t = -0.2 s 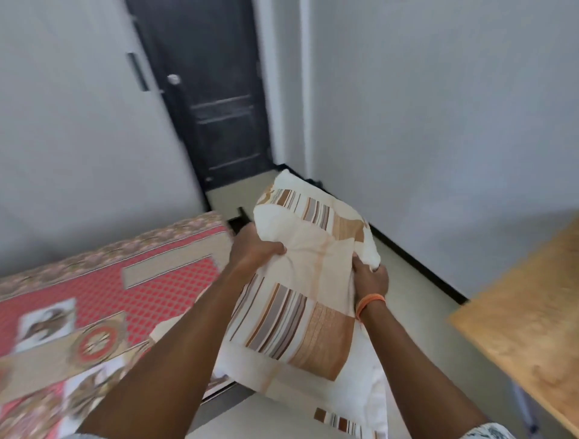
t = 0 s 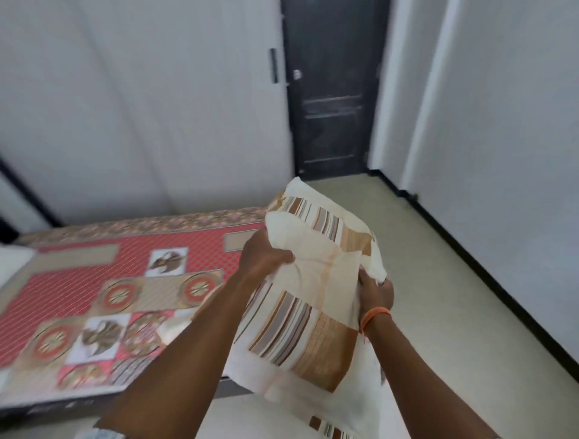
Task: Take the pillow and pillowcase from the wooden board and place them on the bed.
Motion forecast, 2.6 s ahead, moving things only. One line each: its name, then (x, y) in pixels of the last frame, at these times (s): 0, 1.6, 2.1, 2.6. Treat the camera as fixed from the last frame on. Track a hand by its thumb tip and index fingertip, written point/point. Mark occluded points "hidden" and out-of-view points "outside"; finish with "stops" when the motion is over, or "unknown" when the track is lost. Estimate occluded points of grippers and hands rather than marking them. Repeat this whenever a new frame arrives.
cream pillow in brown striped patchwork pillowcase: (309, 290) outside outside outside
left hand: (283, 258)/(265, 237) outside outside outside
right hand: (348, 264)/(363, 271) outside unknown

